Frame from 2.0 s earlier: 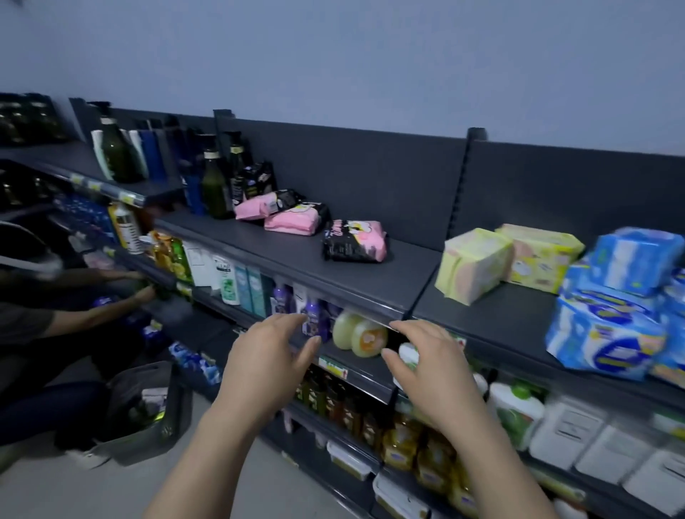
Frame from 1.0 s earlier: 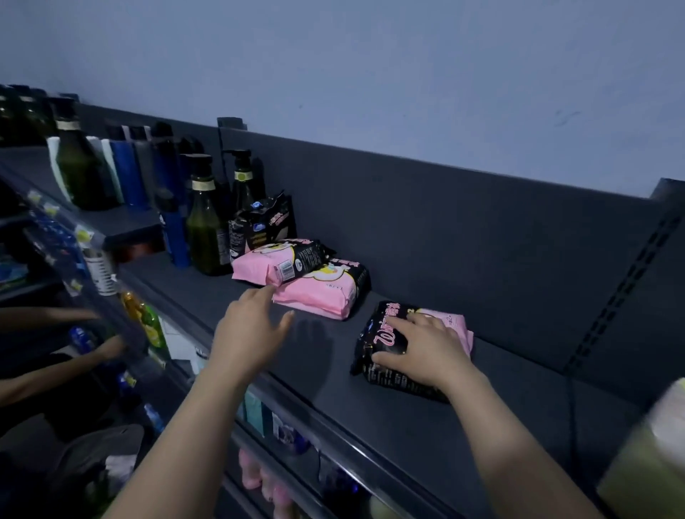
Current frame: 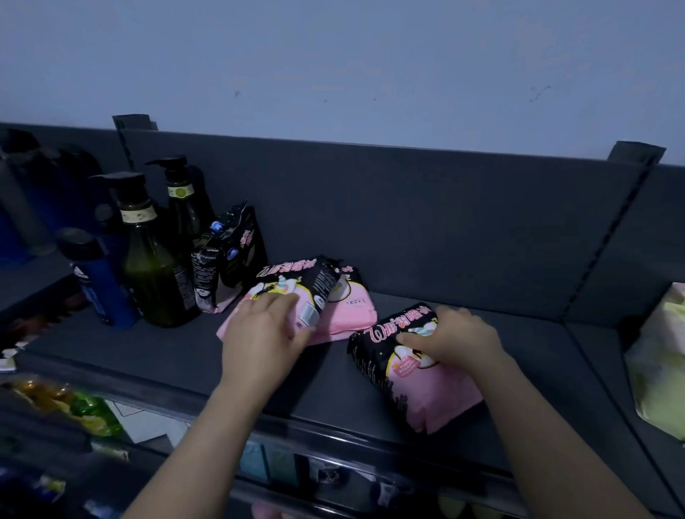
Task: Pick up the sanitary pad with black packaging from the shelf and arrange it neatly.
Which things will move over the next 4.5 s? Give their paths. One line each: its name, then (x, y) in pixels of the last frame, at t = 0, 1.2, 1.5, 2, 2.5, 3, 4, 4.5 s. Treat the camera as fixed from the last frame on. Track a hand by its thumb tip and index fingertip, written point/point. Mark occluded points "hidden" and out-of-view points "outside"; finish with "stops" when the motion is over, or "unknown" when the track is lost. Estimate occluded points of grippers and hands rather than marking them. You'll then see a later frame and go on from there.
black and pink sanitary pad pack: (287, 294) (313, 301) (430, 313) outside hidden hidden hidden hidden
black and pink sanitary pad pack: (417, 366) (462, 354) (629, 388) hidden hidden hidden hidden hidden
left hand: (311, 333)/(294, 305) (313, 270)/(262, 257) (435, 285)/(377, 259) outside unknown
right hand: (398, 336)/(432, 317) (448, 318)/(496, 298) (624, 358)/outside unknown

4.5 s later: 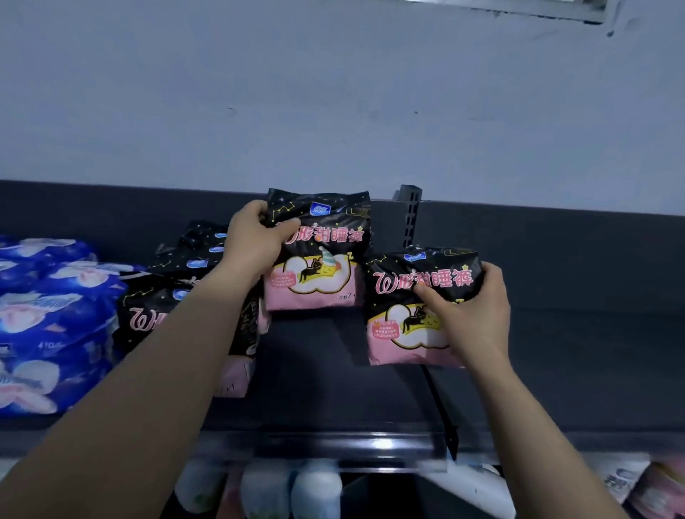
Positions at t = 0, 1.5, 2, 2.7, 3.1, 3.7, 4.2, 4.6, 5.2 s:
black and pink sanitary pad pack: (316, 251) (312, 237) (312, 237) (312, 237) hidden hidden hidden hidden hidden
black and pink sanitary pad pack: (422, 307) (309, 289) (310, 293) (323, 309) hidden hidden hidden hidden hidden
left hand: (298, 220)/(287, 216) (268, 241)/(256, 234) (286, 262)/(269, 249) outside unknown
right hand: (417, 287)/(460, 266) (311, 280)/(346, 263) (326, 283)/(345, 254) (188, 481)/(188, 423) unknown

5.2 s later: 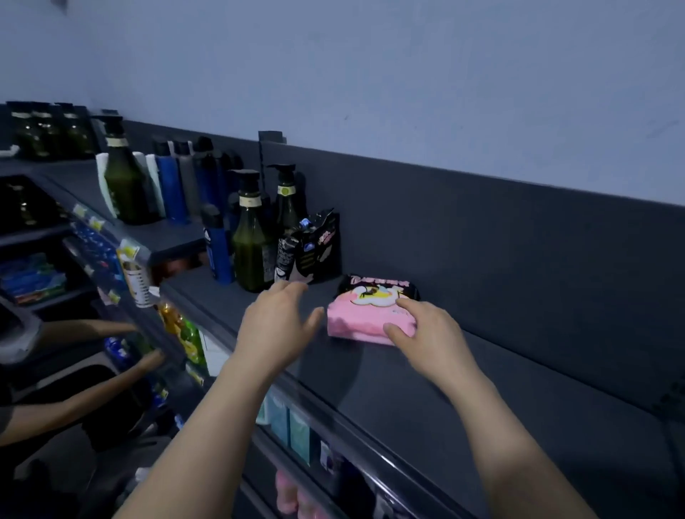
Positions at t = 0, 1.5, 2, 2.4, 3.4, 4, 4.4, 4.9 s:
black and pink sanitary pad pack: (371, 310) (418, 351) (427, 346) (459, 342) hidden hidden hidden hidden
black and pink sanitary pad pack: (309, 248) (336, 281) (340, 309) (367, 289) hidden hidden hidden hidden
left hand: (321, 304)/(304, 281) (378, 274)/(373, 266) (366, 288)/(347, 272) (382, 261)/(357, 242) unknown
right hand: (388, 323)/(395, 298) (407, 335)/(430, 313) (413, 334)/(458, 298) (454, 339)/(502, 308) unknown

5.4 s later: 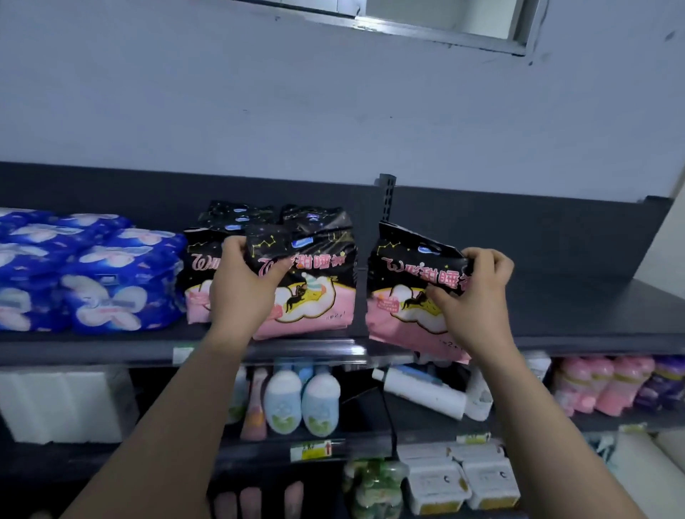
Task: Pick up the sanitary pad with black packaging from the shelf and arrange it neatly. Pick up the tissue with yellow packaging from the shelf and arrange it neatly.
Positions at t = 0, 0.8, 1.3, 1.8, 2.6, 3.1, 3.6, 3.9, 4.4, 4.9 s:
black and pink sanitary pad pack: (420, 294) (417, 258) (375, 270) (317, 277) (317, 277) (323, 274) (323, 274) hidden hidden hidden
black and pink sanitary pad pack: (303, 282) (325, 250) (318, 226) (318, 226) (318, 226) (318, 226) hidden hidden hidden hidden
left hand: (289, 257)/(258, 247) (312, 249)/(298, 228) (304, 213)/(295, 195) (260, 244)/(256, 240) (280, 279)/(270, 267) (251, 345)/(229, 336) outside unknown
right hand: (430, 288)/(455, 255) (427, 254)/(448, 230) (383, 262)/(400, 234) (323, 273)/(338, 243) (339, 276)/(349, 247) (289, 341)/(287, 305) outside unknown

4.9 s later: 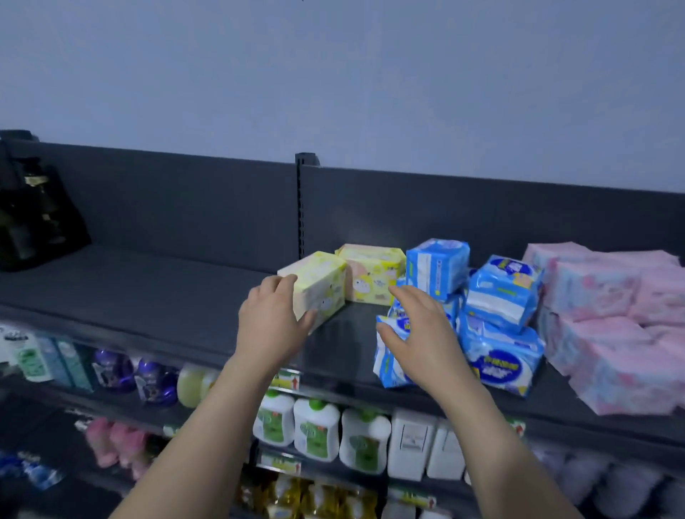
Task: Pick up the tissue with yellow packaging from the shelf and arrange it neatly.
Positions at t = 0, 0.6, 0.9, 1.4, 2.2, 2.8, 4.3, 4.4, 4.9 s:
yellow tissue pack: (315, 289) (313, 295) (286, 284) (263, 270) (257, 261) (302, 299) hidden hidden hidden
yellow tissue pack: (371, 273) (366, 267) (364, 272) (371, 277) (322, 287) (391, 369) hidden hidden hidden
left hand: (314, 305)/(293, 272) (326, 286)/(303, 255) (291, 274)/(269, 235) (261, 258)/(241, 223) (246, 258)/(229, 220) (283, 310)/(279, 245) unknown
right hand: (378, 322)/(388, 283) (359, 273)/(367, 244) (351, 272)/(359, 237) (346, 285)/(362, 242) (294, 293)/(312, 258) (338, 389)/(384, 337) unknown

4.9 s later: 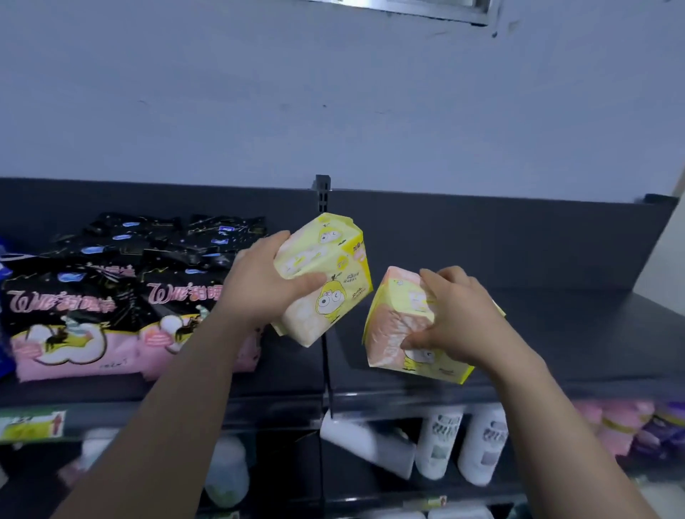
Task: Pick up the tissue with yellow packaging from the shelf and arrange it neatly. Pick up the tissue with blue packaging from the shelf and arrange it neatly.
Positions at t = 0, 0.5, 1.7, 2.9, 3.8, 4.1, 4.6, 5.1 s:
yellow tissue pack: (321, 278) (317, 266) (317, 296) (315, 277) (315, 277) (315, 277) hidden hidden
yellow tissue pack: (423, 326) (396, 304) (411, 309) (322, 337) (313, 333) (302, 327) (302, 327) hidden
left hand: (326, 275)/(299, 239) (323, 266)/(306, 229) (304, 294)/(316, 272) (283, 298)/(282, 287) (282, 320)/(274, 314) (241, 395)/(225, 386) outside unknown
right hand: (399, 343)/(416, 281) (383, 306)/(392, 266) (384, 307)/(397, 269) (311, 338)/(325, 291) (317, 335)/(316, 307) (278, 387)/(270, 351) outside unknown

